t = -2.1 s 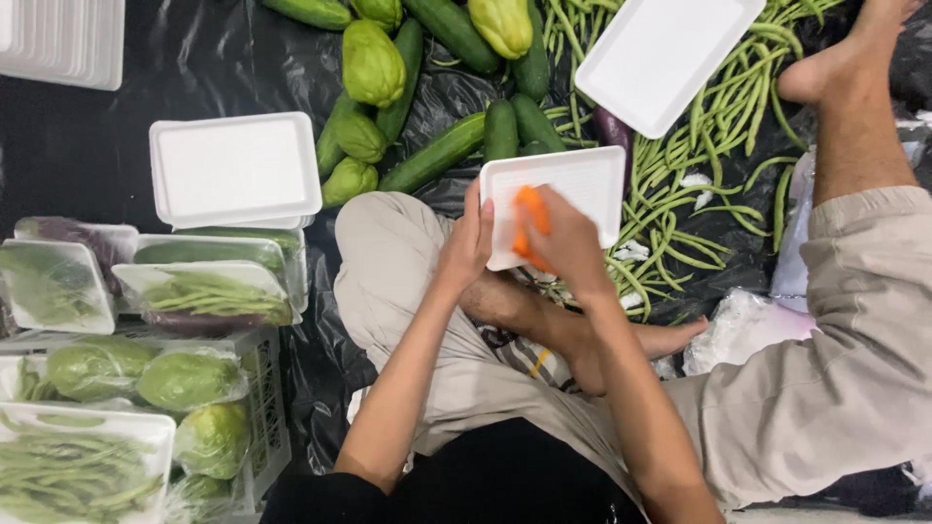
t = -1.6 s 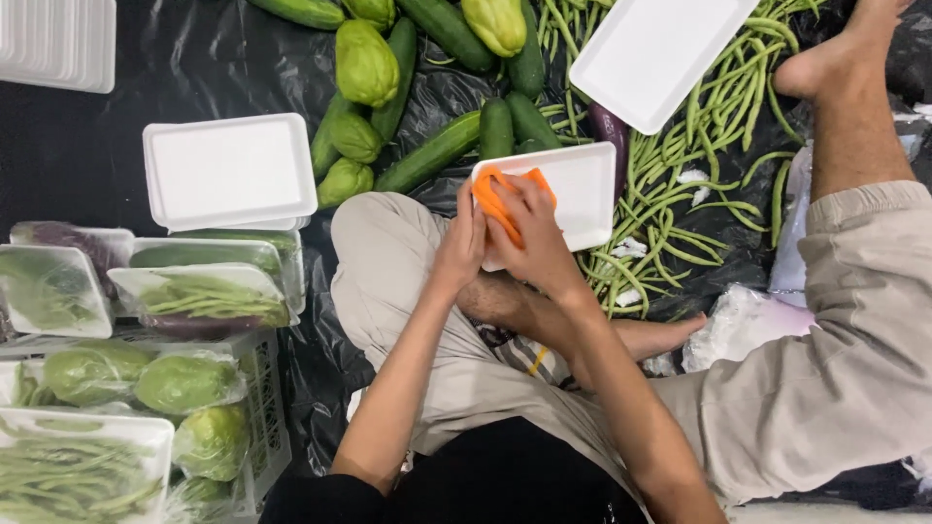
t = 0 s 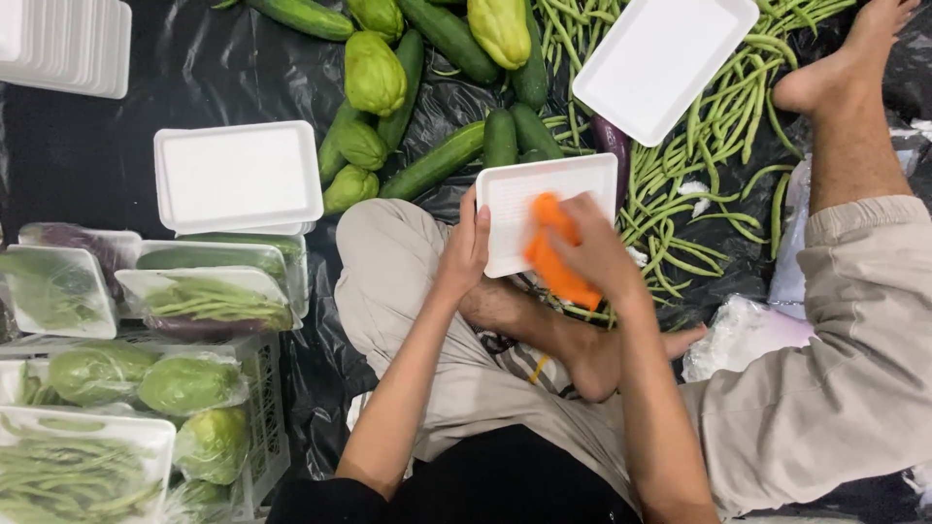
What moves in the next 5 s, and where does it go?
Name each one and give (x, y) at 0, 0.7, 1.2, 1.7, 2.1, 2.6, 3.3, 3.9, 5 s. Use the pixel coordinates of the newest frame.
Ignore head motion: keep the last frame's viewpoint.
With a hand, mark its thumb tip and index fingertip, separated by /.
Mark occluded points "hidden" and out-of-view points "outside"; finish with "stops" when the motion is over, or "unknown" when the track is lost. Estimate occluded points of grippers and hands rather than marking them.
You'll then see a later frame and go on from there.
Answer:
white foam tray: (546, 214) (543, 221) (558, 225) (554, 241) (547, 224) (550, 214) (542, 218) (544, 215) (545, 229)
orange cloth: (555, 250) (557, 238) (542, 227) (518, 246) (580, 213) (529, 253) (530, 243) (516, 255) (509, 231)
right hand: (548, 233)/(556, 215) (549, 221)/(565, 201) (546, 238)/(543, 214) (517, 259)/(522, 216) (558, 220)/(580, 181) (520, 256)/(533, 218) (529, 265)/(529, 228) (518, 275)/(519, 234) (508, 255)/(510, 212)

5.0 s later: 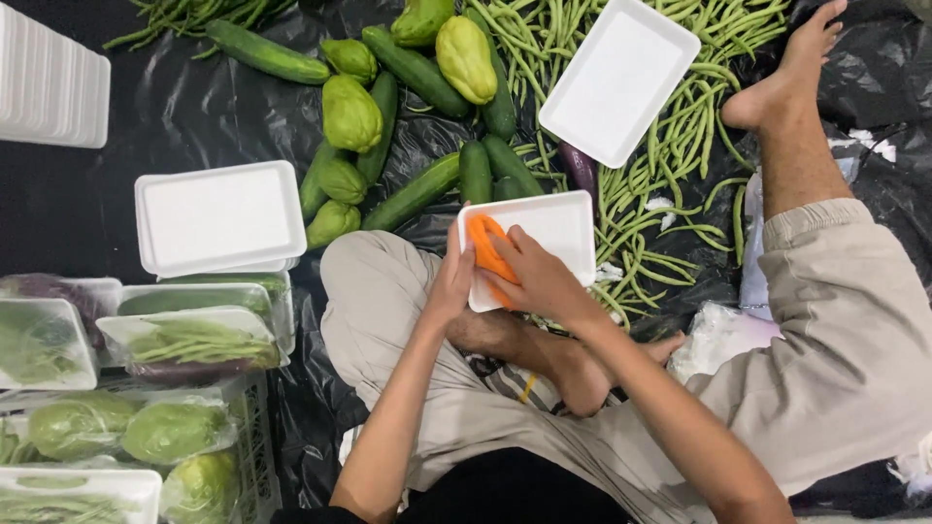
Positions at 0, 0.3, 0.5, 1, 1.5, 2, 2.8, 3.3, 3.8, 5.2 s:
white foam tray: (526, 249) (533, 233) (560, 234) (563, 243) (572, 252) (596, 270) (538, 256) (535, 245) (535, 245) (499, 209)
orange cloth: (492, 253) (529, 226) (514, 247) (527, 262) (577, 236) (550, 249) (493, 268) (550, 227) (515, 246) (602, 277)
left hand: (468, 236)/(467, 202) (478, 236)/(468, 196) (491, 230)/(486, 187) (493, 242)/(481, 199) (496, 248)/(483, 201) (516, 269)/(512, 225) (467, 248)/(477, 229) (486, 241)/(465, 215) (476, 230)/(461, 215) (450, 235)/(438, 219)
right hand: (493, 276)/(492, 236) (519, 236)/(530, 210) (502, 264)/(512, 224) (514, 265)/(531, 245) (562, 228)/(593, 228) (537, 246)/(563, 239) (500, 284)/(479, 246) (556, 239)/(540, 202) (521, 259)/(508, 233) (623, 267)/(591, 244)

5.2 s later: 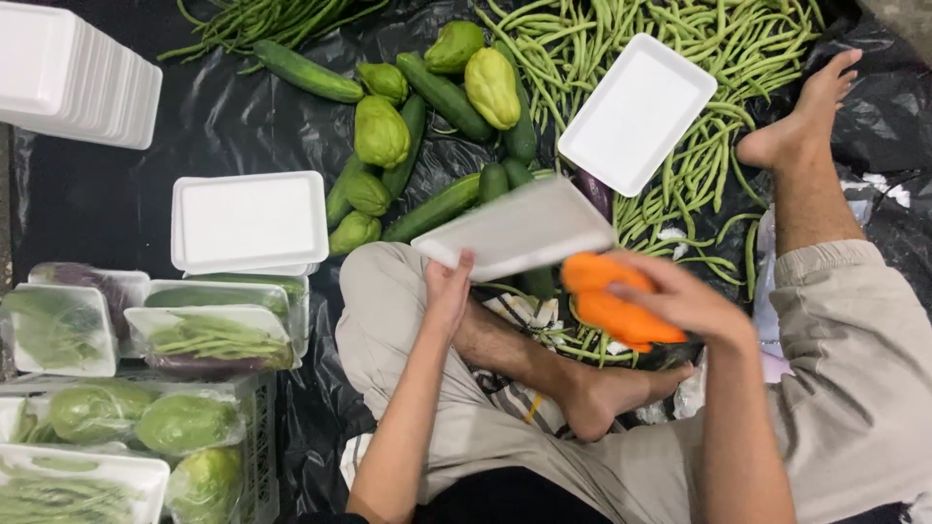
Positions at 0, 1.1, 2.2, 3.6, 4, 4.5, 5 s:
white foam tray: (515, 230) (514, 282) (528, 255) (483, 194) (431, 159) (411, 160) (445, 177)
orange cloth: (615, 298) (557, 243) (568, 321) stops
dark green cucumber: (539, 281) (539, 281) (539, 281) (539, 281) (539, 281) (566, 198) (561, 146)
left hand: (468, 253)/(456, 237) (544, 256)/(515, 204) (456, 229)/(469, 215) (421, 200)/(414, 192) (378, 191)/(377, 189) (371, 193)/(379, 189) (383, 195)/(382, 193)
right hand: (636, 287)/(605, 265) (542, 258)/(545, 220) (583, 241)/(598, 210) (599, 214)/(574, 210) (529, 265)/(552, 247) (526, 242)/(553, 222) (551, 218)/(558, 194)

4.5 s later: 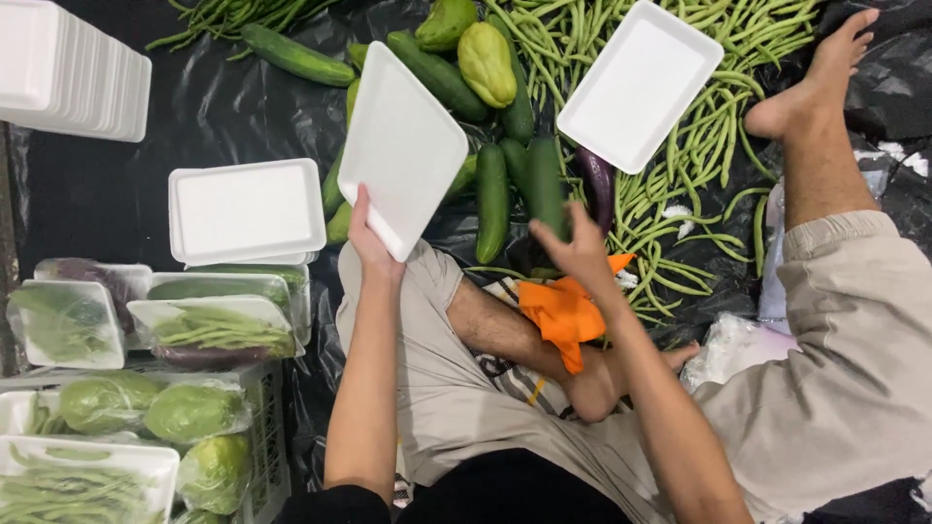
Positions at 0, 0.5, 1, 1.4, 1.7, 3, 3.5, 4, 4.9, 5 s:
white foam tray: (400, 148) (437, 164) (462, 183) (446, 171) (439, 167) (427, 161) (422, 166) (428, 165) (504, 228) (499, 225)
green cucumber: (492, 202) (492, 202) (492, 202) (492, 202) (463, 253) (534, 195) (499, 149) (480, 129) stops
long dark green cucumber: (515, 163) (515, 163) (515, 163) (515, 163) (515, 163) (515, 163) (515, 163) (515, 163) (598, 147) (595, 147)
dark green cucumber: (546, 189) (553, 112) stops
left hand: (360, 185)/(370, 180) (373, 186)/(374, 183) (383, 190)/(384, 183) (379, 190)/(382, 183) (377, 190)/(382, 182) (382, 178)/(372, 164) (378, 180)/(368, 167) (379, 178)/(368, 165) (460, 195)/(443, 177) (453, 194)/(440, 178)
right hand: (522, 229)/(549, 207) (546, 203)/(553, 178) (533, 222)/(548, 185) (519, 233)/(535, 193) (506, 228)/(525, 184) (531, 239)/(563, 209) (517, 176)/(509, 131) (497, 190)/(512, 169) (591, 171)/(603, 137) (592, 170)/(602, 137)

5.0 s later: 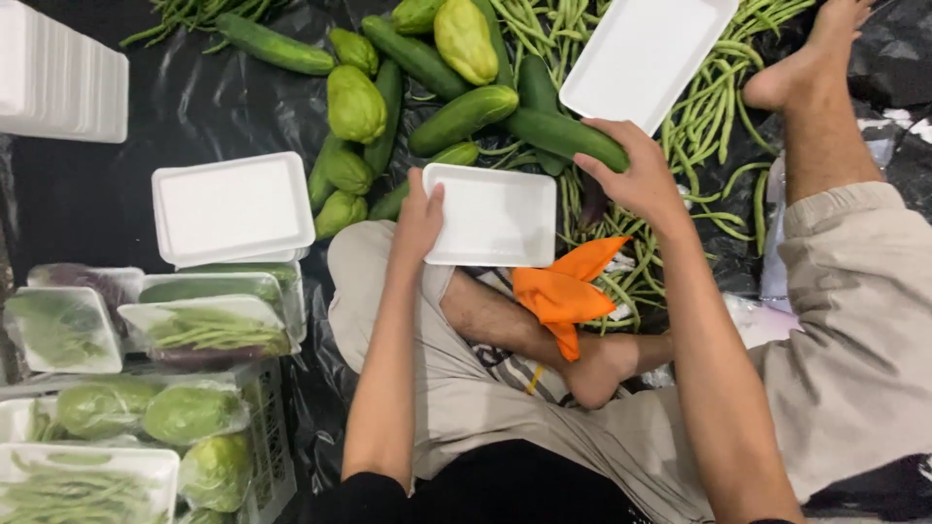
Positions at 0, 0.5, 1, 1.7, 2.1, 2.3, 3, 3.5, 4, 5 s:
white foam tray: (488, 215) (500, 215) (500, 215) (505, 240) (515, 239) (514, 239) (515, 230) (513, 226) (502, 216) (505, 222)
long dark green cucumber: (565, 137) (562, 139) (535, 160) (527, 180) (509, 183) (506, 180) (468, 144) (486, 139) stops
left hand: (439, 185)/(426, 168) (413, 228)/(390, 221) (454, 300)/(453, 272) (445, 249)/(429, 227) (481, 230)/(433, 209) (473, 228)/(433, 196) (462, 213)/(437, 186) (457, 211)/(423, 186) (463, 206)/(450, 200) (440, 204)/(447, 204)
right hand: (579, 154)/(590, 119) (569, 162)/(593, 134) (564, 178)/(559, 152) (546, 189)/(559, 147) (531, 201)/(534, 157) (531, 186)/(530, 159) (513, 161)/(514, 117) (564, 242)/(575, 239) (549, 307)/(547, 282) (556, 297)/(565, 265)

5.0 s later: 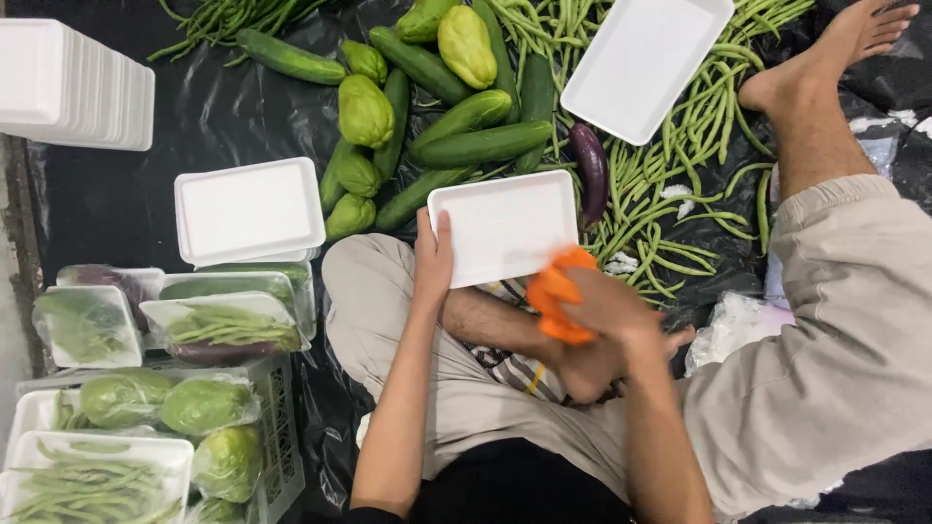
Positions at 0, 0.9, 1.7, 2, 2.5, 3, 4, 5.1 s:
orange cloth: (561, 293) (596, 314) (596, 314) (596, 314) (596, 314) (596, 314) (597, 310) (500, 281)
purple eggplant: (591, 172) (590, 171) (622, 165) (614, 193) (516, 265) (476, 239) (443, 240) (453, 241)
left hand: (441, 212)/(449, 212) (471, 214)/(446, 204) (464, 215)/(455, 211) (471, 223)/(458, 206) (503, 258)/(498, 258) (473, 252)/(483, 225) (433, 209)/(471, 229) (452, 210)/(479, 227)
right hand: (556, 302)/(565, 272) (581, 188)/(613, 179) (664, 164)/(642, 165) (609, 202)/(589, 207) (555, 238)/(532, 223) (594, 229)/(596, 233) (606, 261)/(632, 242) (532, 274)/(533, 267)

